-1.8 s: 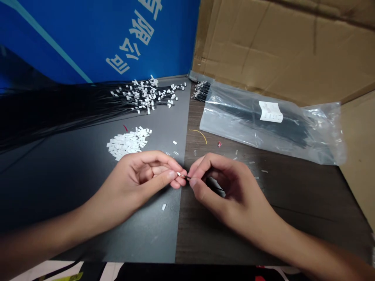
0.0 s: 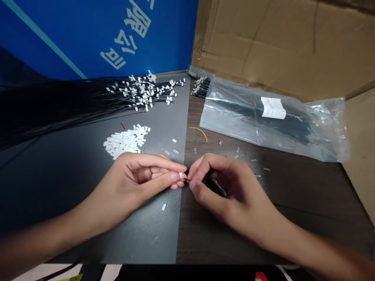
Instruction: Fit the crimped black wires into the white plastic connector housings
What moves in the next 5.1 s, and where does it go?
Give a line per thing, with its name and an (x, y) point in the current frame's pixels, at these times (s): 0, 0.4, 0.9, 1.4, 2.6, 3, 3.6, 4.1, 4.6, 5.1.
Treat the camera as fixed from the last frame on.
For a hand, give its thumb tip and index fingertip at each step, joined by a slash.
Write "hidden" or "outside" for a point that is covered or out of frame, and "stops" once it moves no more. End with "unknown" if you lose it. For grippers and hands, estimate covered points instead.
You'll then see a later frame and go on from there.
white connector housing: (181, 176) (181, 177) (181, 176) (181, 175) (184, 179) (183, 178) (185, 181) stops
left hand: (191, 182)/(191, 173) (190, 183)/(193, 175) (188, 183)/(189, 172) (187, 182)/(189, 171) (181, 180)/(199, 181) (182, 180)/(191, 180) (183, 182)/(197, 184) (181, 179)/(194, 181) (182, 179)/(201, 186) (181, 180)/(195, 185)
right hand: (188, 187)/(195, 195) (189, 186)/(195, 193) (187, 185)/(195, 194) (188, 185)/(196, 192) (189, 185)/(193, 194) (188, 188)/(188, 194) (188, 189)/(194, 198) (187, 190)/(191, 196) (188, 194)/(193, 199) (185, 194)/(193, 201)

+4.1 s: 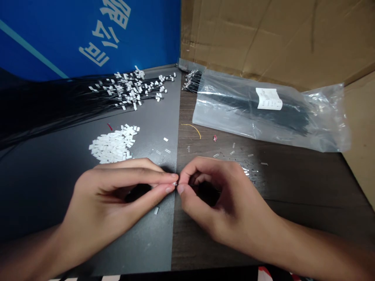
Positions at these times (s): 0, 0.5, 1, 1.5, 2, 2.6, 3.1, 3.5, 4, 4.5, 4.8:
left hand: (172, 181)/(184, 183) (172, 181)/(191, 188) (171, 182)/(185, 187) (170, 184)/(188, 184) (167, 184)/(182, 187) (170, 187)/(179, 194) (170, 188)/(180, 196) (169, 181)/(177, 189) (169, 187)/(180, 194) (168, 182)/(180, 186) (170, 185)/(185, 190)
right hand: (178, 193)/(182, 199) (179, 197)/(184, 203) (176, 197)/(184, 204) (172, 197)/(182, 201) (173, 196)/(182, 202) (167, 210)/(181, 204) (162, 212)/(178, 204) (159, 205)/(176, 197) (172, 198)/(180, 203) (165, 199)/(174, 203) (169, 197)/(177, 203)

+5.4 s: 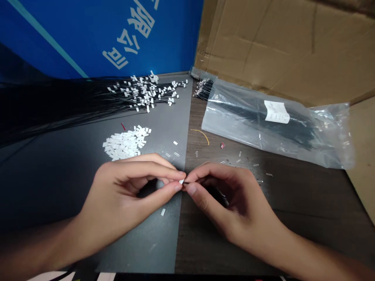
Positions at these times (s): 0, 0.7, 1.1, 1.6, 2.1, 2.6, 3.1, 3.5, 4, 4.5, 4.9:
white connector housing: (163, 212) (163, 212) (163, 212) (163, 215) (163, 213) (163, 210) (158, 184) (156, 184) (149, 174) (154, 189) (161, 183)
crimped black wire: hidden hidden hidden hidden hidden hidden hidden (195, 84) (207, 101) (229, 131) (264, 183)
left hand: (178, 178)/(192, 185) (182, 187)/(192, 195) (184, 182)/(186, 190) unknown
right hand: (181, 189)/(181, 198) (188, 189)/(187, 203) (184, 181)/(187, 202) (164, 214)/(161, 217) (160, 225)/(160, 228) (175, 206)/(160, 208) (190, 95)/(193, 97) (186, 82)/(192, 77) unknown

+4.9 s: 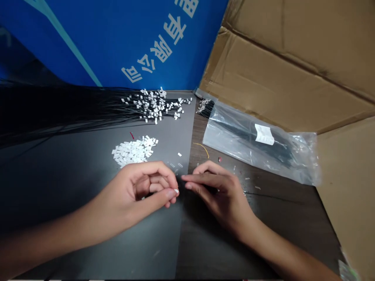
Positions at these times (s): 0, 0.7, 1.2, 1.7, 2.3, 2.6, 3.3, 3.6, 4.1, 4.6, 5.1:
white connector housing: (177, 191) (175, 198) (179, 199) hidden hidden hidden (183, 203) (179, 198) (178, 196) (179, 203) (181, 200)
crimped black wire: (258, 195) (220, 195) (244, 183) (249, 182) (228, 201) (229, 207) (188, 204) (224, 210) (187, 197) (184, 205) (187, 202)
left hand: (180, 191)/(176, 195) (176, 197)/(174, 201) (181, 199)/(179, 204) (177, 196)/(181, 206) (161, 196)/(183, 208) (163, 195)/(185, 206) (175, 196)/(189, 210) (181, 198)/(186, 203) (180, 196)/(179, 200) (183, 205)/(182, 204) (186, 202)/(186, 202)
right hand: (187, 182)/(179, 181) (185, 194)/(182, 189) (187, 203)/(181, 206) (185, 203)/(181, 204) (194, 198)/(196, 210) (197, 201)/(195, 210) (175, 222)/(191, 218) (187, 206)/(192, 211) (190, 201)/(192, 211) (186, 209)/(188, 219) (187, 205)/(191, 215)

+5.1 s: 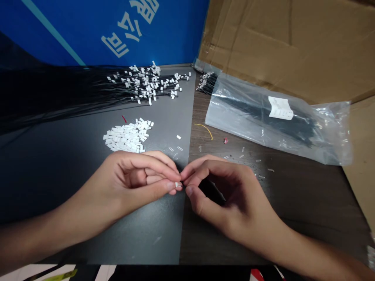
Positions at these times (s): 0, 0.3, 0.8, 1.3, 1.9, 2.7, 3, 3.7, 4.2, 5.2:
left hand: (183, 187)/(182, 187) (185, 183)/(181, 184) (183, 184)/(184, 185) (181, 186)/(181, 188) (182, 184)/(182, 187) (181, 184)/(181, 186) (182, 185)/(184, 187) (182, 184)/(184, 191) (180, 186)/(187, 193) (181, 183)/(180, 187)
right hand: (184, 191)/(187, 201) (186, 189)/(187, 200) (186, 189)/(186, 199) (187, 189)/(188, 200) (187, 187)/(187, 197) (187, 190)/(186, 199) (188, 192)/(187, 201) (184, 195)/(186, 203) (180, 192)/(183, 201) (168, 194)/(178, 198)

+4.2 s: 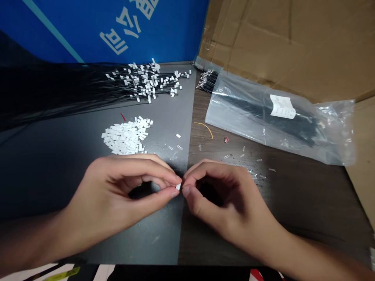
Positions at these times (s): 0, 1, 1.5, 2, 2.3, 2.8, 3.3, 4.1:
white connector housing: (178, 187) (176, 183) (61, 69) (123, 69) (133, 69) hidden hidden hidden
crimped black wire: (182, 187) (181, 184) (91, 212) (49, 131) (40, 114) hidden hidden hidden
white connector housing: (178, 136) (178, 136) (178, 136) (178, 136) (178, 136) (178, 136) (180, 139) (190, 176)
crimped black wire: hidden hidden hidden hidden (200, 79) hidden hidden (330, 224)
left hand: (179, 186)/(186, 193) (179, 182)/(179, 187) (111, 78)/(81, 93) unknown
right hand: (179, 192)/(182, 201) (166, 193)/(177, 198) (208, 104)/(202, 109) (192, 94)/(198, 84) (202, 77)/(201, 77) unknown

